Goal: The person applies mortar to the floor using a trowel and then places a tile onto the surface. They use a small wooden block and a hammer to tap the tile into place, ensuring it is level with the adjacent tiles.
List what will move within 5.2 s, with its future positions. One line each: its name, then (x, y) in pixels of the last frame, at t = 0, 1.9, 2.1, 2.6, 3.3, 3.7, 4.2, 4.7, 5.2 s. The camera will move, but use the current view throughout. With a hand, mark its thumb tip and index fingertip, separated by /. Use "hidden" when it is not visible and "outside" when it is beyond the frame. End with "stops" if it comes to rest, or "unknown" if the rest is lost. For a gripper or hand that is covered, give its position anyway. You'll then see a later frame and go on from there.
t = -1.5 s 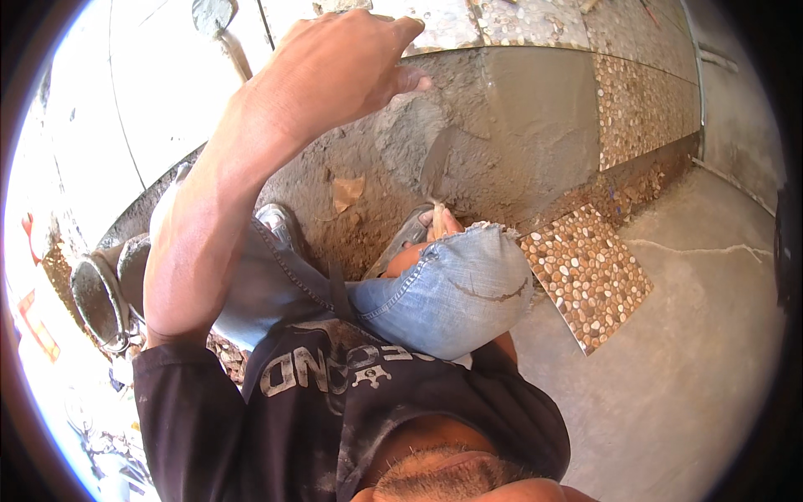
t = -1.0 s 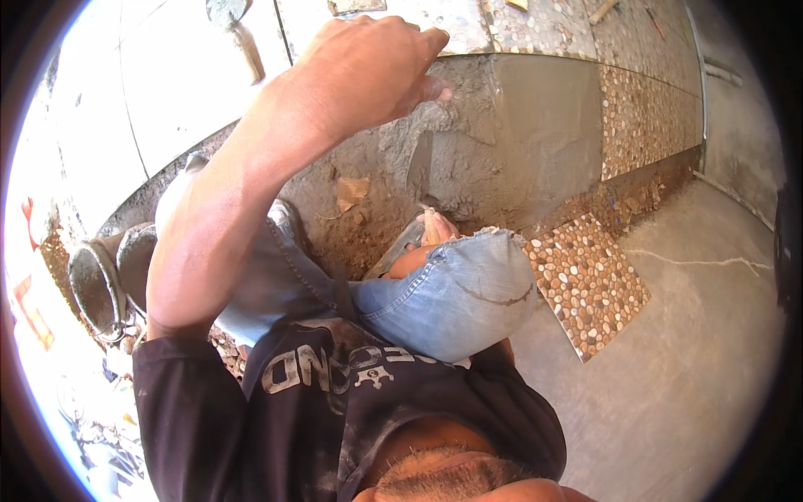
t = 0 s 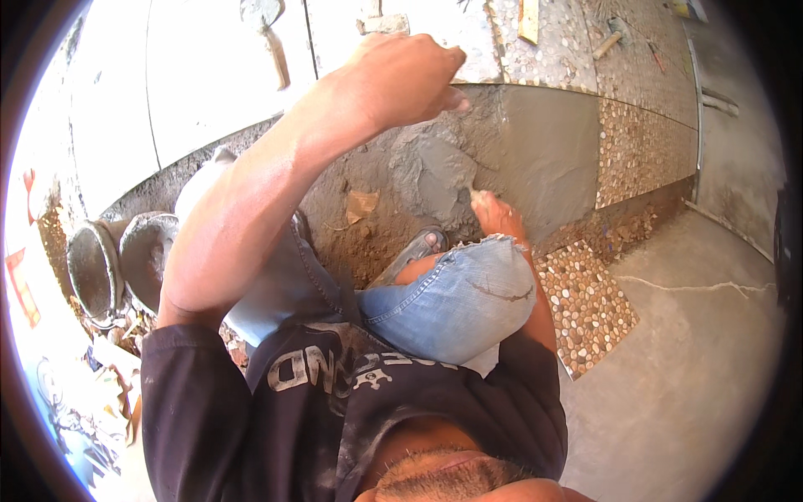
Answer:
mortar-covered trowel with wooden handle: (467, 184) (500, 164) (479, 170) (521, 150) (522, 173) (513, 173) (503, 146) (500, 159) (518, 166)
left hand: (456, 98)/(452, 59) (420, 220)/(418, 203) (426, 224)/(422, 205) (424, 221)/(423, 200) (426, 232)/(426, 198) (421, 217)/(423, 186) (424, 223)/(422, 188) stops
right hand: (479, 205)/(487, 197) (506, 174)/(510, 173) (485, 188)/(491, 182) (528, 160)/(533, 160) (526, 188)/(535, 181) (520, 180)/(511, 180) (502, 154)/(493, 158) (503, 169)/(508, 170) (528, 175)/(521, 179)

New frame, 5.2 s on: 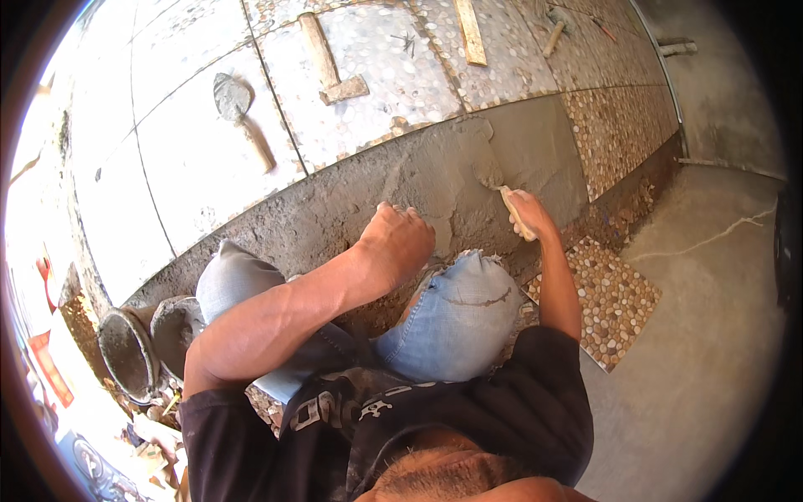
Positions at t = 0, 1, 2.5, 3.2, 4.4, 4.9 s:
mortar-covered trowel with wooden handle: (498, 188) (475, 184) (367, 159) (361, 259) stops
wooden mallet with block head: (329, 68) (329, 68) (329, 68) (330, 76) (585, 90) (533, 67)
left hand: (420, 264)/(411, 233) (419, 256)/(412, 232) (465, 200)/(451, 192) (362, 39)/(374, 39) (461, 93)/(462, 71) (448, 96)/(449, 68)
right hand: (512, 193)/(508, 199) (480, 188)/(477, 196) (365, 163)/(361, 148) (341, 113)/(338, 90) (615, 94)/(598, 81) (543, 46)/(541, 50)

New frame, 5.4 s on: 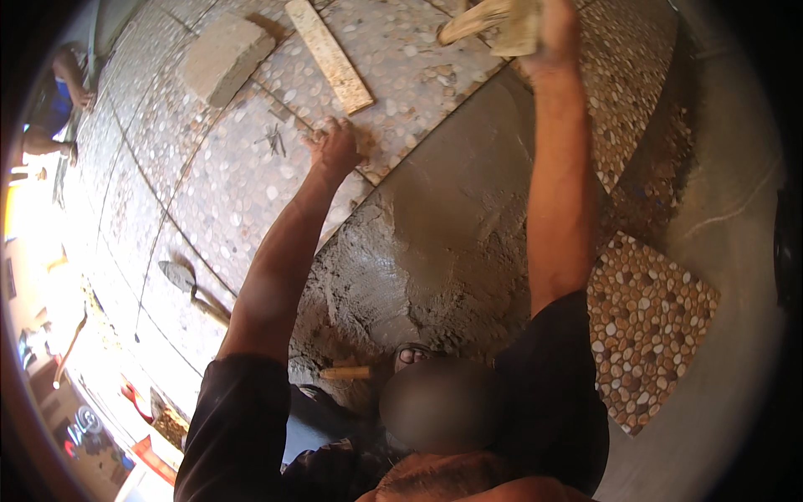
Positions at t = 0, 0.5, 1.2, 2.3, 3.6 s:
wooden mallet with block head: (499, 19) (424, 37) (418, 61) (410, 18) (381, 88)
right hand: outside outside (465, 3)/(448, 13) outside (439, 47)/(417, 52)

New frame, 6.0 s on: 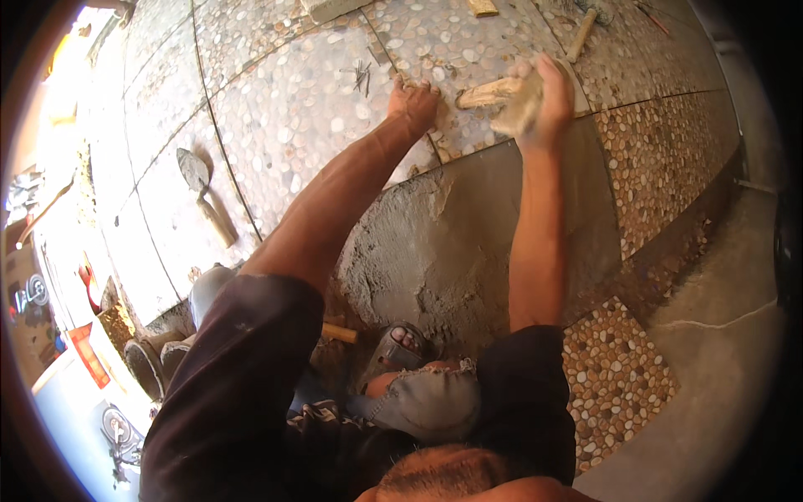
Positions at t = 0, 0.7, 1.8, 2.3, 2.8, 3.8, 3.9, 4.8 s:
wooden mallet with block head: (506, 95) (512, 72) (544, 86) (519, 107) (519, 123) (517, 125) (547, 130) (542, 106)
left hand: (431, 126)/(437, 94) (428, 115)/(434, 97) (426, 122)/(439, 93) (427, 112)/(433, 99) (424, 119)/(432, 95) (424, 111)/(431, 96) stops
right hand: (559, 73)/(537, 69) (562, 47)/(542, 45) (576, 75)/(573, 69) (560, 92)/(547, 80) (574, 107)/(551, 93) (568, 107)/(548, 96) (583, 113)/(561, 98) (601, 92)/(580, 87)

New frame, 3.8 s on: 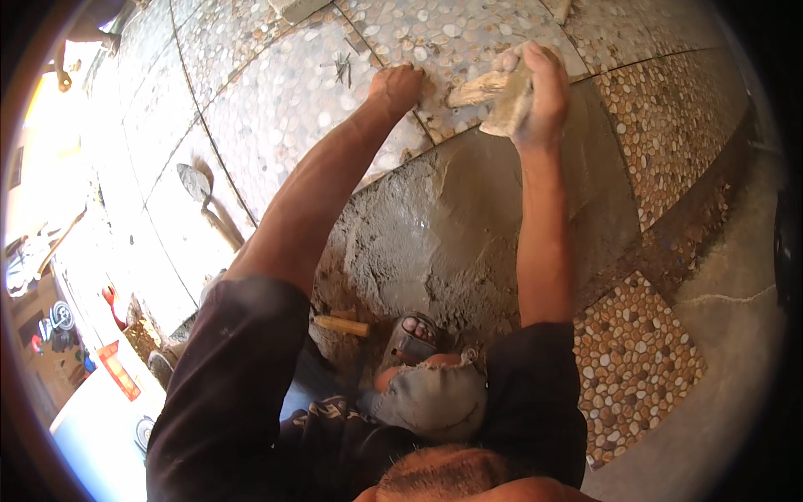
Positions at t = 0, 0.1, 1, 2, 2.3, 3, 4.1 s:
wooden mallet with block head: (497, 92) (530, 91) (525, 68) (421, 2) outside outside (552, 17)
left hand: (415, 94)/(419, 78) (415, 96)/(420, 81) (414, 92)/(421, 77) (417, 87)/(419, 83) (418, 86)/(419, 84) (431, 86)/(431, 78) (414, 96)/(416, 82)
right hand: (550, 63)/(527, 56) (567, 67)/(540, 55) (587, 43)/(564, 42) outside outside outside outside

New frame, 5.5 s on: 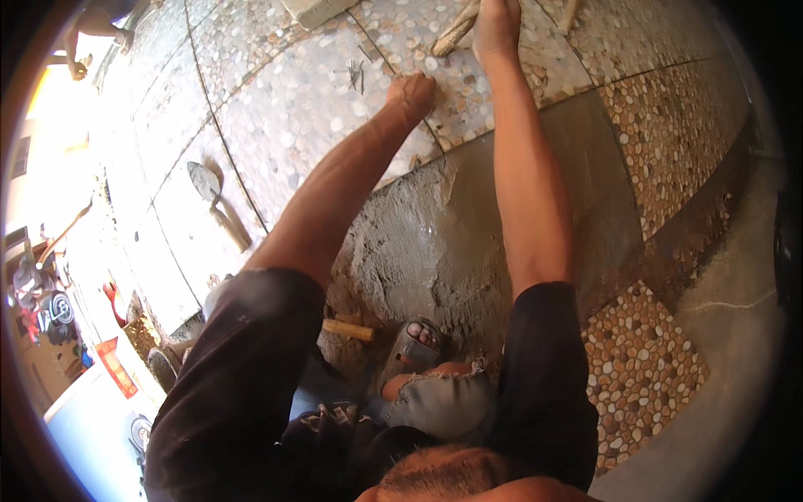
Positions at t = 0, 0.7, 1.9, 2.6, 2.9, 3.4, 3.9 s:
wooden mallet with block head: (458, 29) (568, 23) (476, 68) (480, 19) (466, 32) (460, 150) (313, 299)
left hand: (429, 102)/(427, 96) (424, 101)/(424, 99) (410, 102)/(411, 86) (261, 217)/(259, 163) (261, 213)/(264, 163) (279, 192)/(280, 155) (295, 189)/(291, 180)
right hand: outside outside/(591, 2) (506, 28)/(493, 30) outside outside (522, 120)/(494, 116) (329, 321)/(318, 298)

